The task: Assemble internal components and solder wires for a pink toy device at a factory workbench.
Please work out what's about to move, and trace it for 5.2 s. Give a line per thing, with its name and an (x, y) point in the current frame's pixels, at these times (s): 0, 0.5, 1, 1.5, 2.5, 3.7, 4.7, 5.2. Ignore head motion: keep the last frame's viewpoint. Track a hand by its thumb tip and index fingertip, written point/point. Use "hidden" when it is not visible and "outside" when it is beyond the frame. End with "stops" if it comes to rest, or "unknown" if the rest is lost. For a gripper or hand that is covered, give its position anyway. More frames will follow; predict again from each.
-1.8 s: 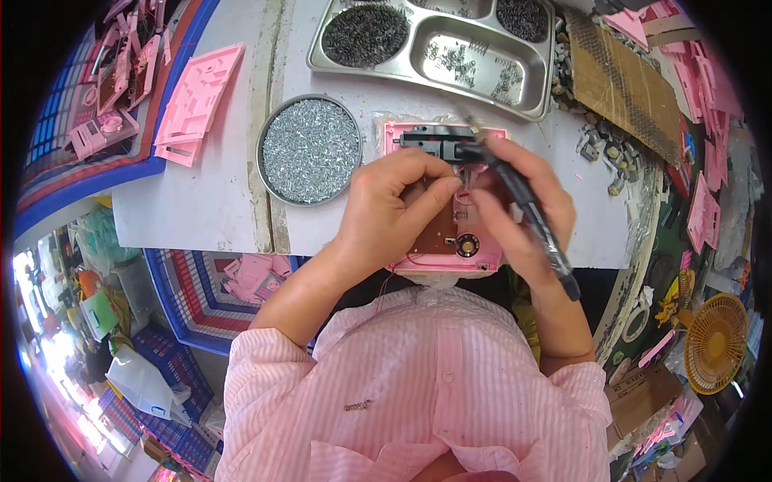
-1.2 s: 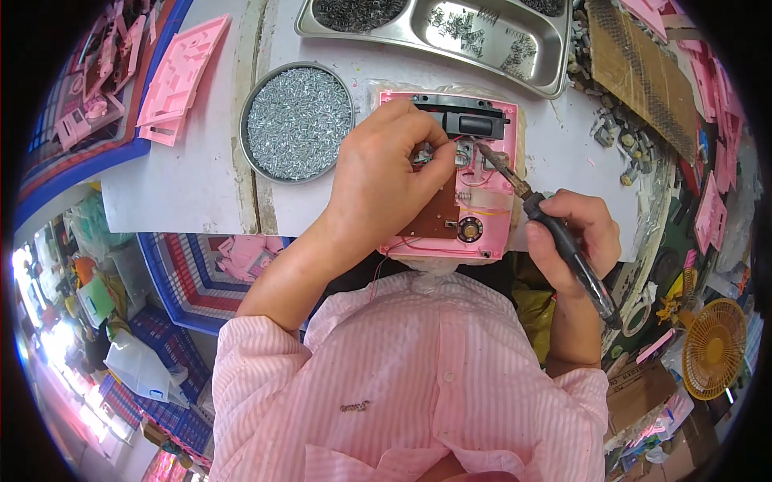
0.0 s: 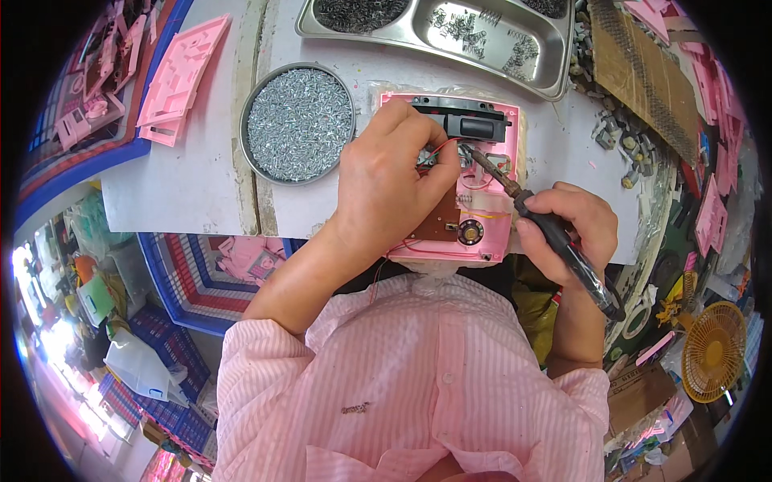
black soldering iron: (543, 225) (541, 217) (547, 214) (559, 227) (579, 238) (543, 222) stops
right hand: (520, 219)/(534, 199) (519, 211)/(533, 192) (520, 211)/(537, 189) (537, 226)/(557, 204) (558, 235)/(582, 215) (520, 218)/(533, 197) stops

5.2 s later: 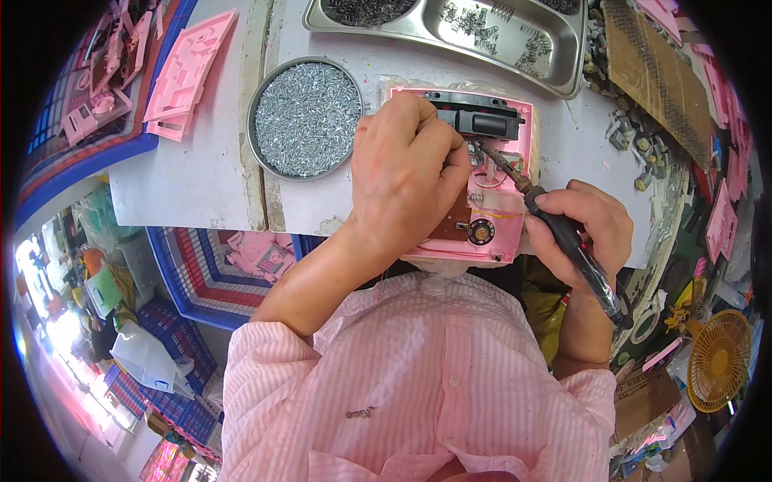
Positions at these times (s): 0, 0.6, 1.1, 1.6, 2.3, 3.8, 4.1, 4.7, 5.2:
black soldering iron: (554, 222) (553, 224) (556, 223) (558, 227) (576, 235) (586, 275) (565, 294) (568, 294) (571, 298)
left hand: (452, 148)/(450, 141) (453, 147)/(451, 140) (453, 147)/(451, 140) (453, 146)/(450, 141) (458, 157)/(451, 144) (475, 217)/(484, 211) (473, 222)/(482, 212) (474, 225)/(483, 215) (464, 237)/(484, 222)
right hand: (529, 216)/(544, 195) (530, 218)/(545, 201) (530, 214)/(545, 196) (533, 217)/(548, 200) (551, 227)/(571, 210) (561, 274)/(584, 257) (554, 289)/(561, 275) stops

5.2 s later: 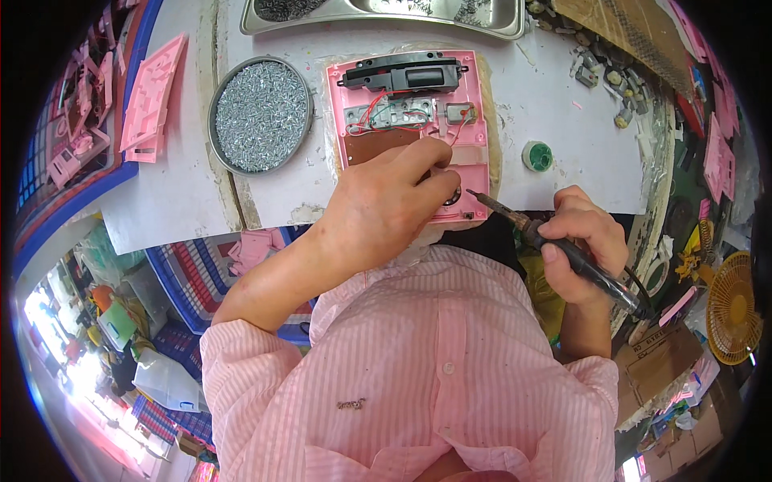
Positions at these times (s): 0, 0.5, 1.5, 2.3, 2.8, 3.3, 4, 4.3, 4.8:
black soldering iron: (558, 249) (552, 246) (661, 272) hidden hidden hidden hidden hidden hidden
pink plastic back cover: (719, 160) (719, 160) (719, 160) (719, 160) (719, 160) (719, 160) (719, 160) (730, 168) (731, 175)
left hand: (433, 202)/(450, 182) (434, 202)/(449, 183) (429, 186)/(442, 172) (420, 197)/(429, 178) (435, 141)/(459, 122) (405, 147)/(423, 136) (385, 138)/(414, 117) (374, 179)/(407, 134) (399, 205)/(441, 133)
right hand: (542, 246)/(549, 227) (533, 242)/(539, 220) (668, 283)/(673, 263) (620, 259)/(612, 236) (483, 206)/(496, 171) (463, 122)/(486, 117) (460, 135)/(468, 132) (709, 109)/(717, 110) unknown

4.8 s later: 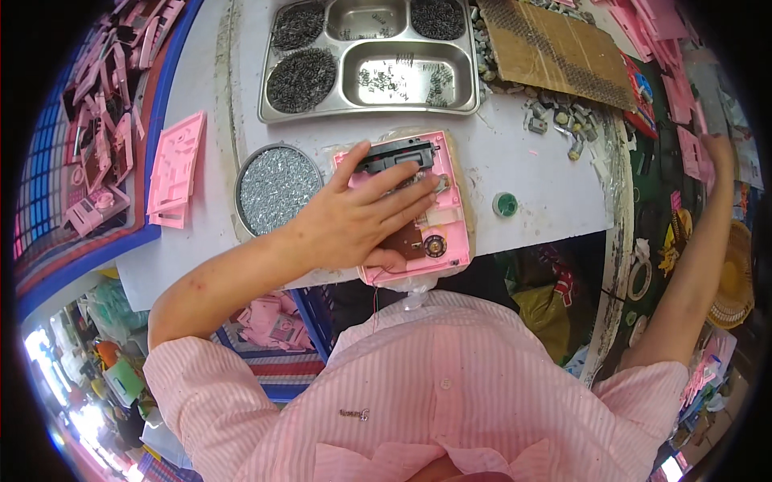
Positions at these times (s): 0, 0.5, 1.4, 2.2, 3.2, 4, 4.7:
pink toy housing with electronics: (404, 207) (397, 229) (408, 214) (404, 209) stops
pink plastic back cover: (697, 157) (535, 199) (413, 204) (403, 205) stops
grey electric screwdriver: hidden hidden hidden hidden (608, 215) (619, 241) (578, 311)
left hand: (401, 262)/(427, 200) (414, 226)/(415, 112) (388, 248)/(349, 191) (294, 201)/(285, 189) (390, 240)/(387, 239) (285, 186)/(279, 180) (319, 204)/(319, 201)
right hand: (703, 133)/(711, 134) (614, 217)/(583, 175) (464, 245)/(472, 193) outside (439, 294)/(421, 180) (487, 269)/(495, 214) (472, 295)/(486, 277)

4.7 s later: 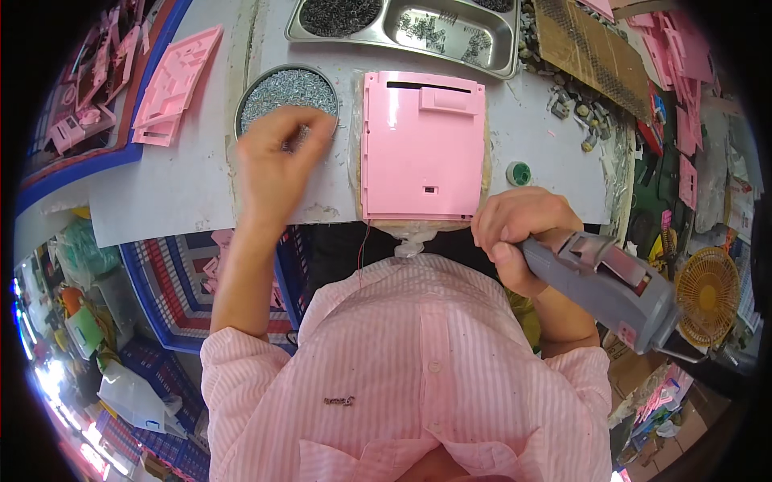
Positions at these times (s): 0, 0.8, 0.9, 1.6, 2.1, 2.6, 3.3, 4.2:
grey electric screwdriver: (585, 284) (659, 282) (661, 282) (614, 170) (658, 191) (609, 72) (549, 62) outside
left hand: (330, 129)/(330, 126) (458, 229)/(468, 221) (456, 222)/(464, 216) (442, 189)/(433, 187) (457, 181)/(458, 172) (297, 117)/(288, 122) (396, 156)/(391, 149) (348, 137)/(339, 128)
right hand: (495, 241)/(514, 222) (624, 319)/(640, 242) (621, 296)/(635, 224) (509, 143)/(526, 117) (596, 197)/(594, 132) (510, 49)/(519, 38) (454, 93)/(450, 39) (353, 26)/(360, 6)

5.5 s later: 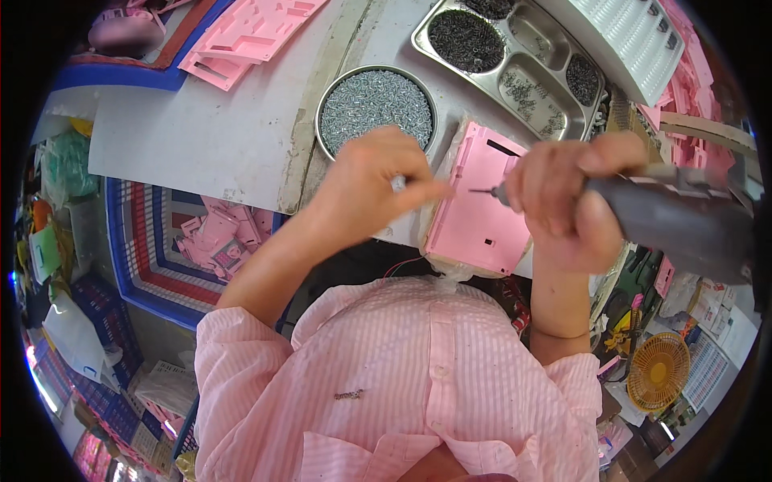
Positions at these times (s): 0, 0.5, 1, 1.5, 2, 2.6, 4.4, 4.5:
pink toy housing with electronics: (485, 202) (485, 202) (485, 202) (415, 149) (219, 227) hidden hidden hidden
pink plastic back cover: (487, 199) (487, 199) (487, 199) (429, 141) hidden hidden hidden hidden
grey electric screwdriver: (651, 219) (628, 309) (554, 305) (690, 368) (687, 269) (652, 138) stops
pink toy housing with electronics: hidden hidden hidden hidden hidden outside (485, 202) (484, 202)
left hand: (435, 191)/(415, 187) (453, 255)/(453, 243) (424, 172)/(426, 100) (359, 170)/(334, 120) (193, 205)/(173, 203) outside (442, 277)/(450, 272) (436, 267)/(439, 262)
right hand: (571, 216)/(574, 159) (574, 329)/(582, 271) (451, 281)/(471, 268) (692, 393)/(712, 353) (669, 277)/(670, 234) (650, 276)/(670, 240) (467, 290)/(477, 261) (466, 288)/(476, 260)

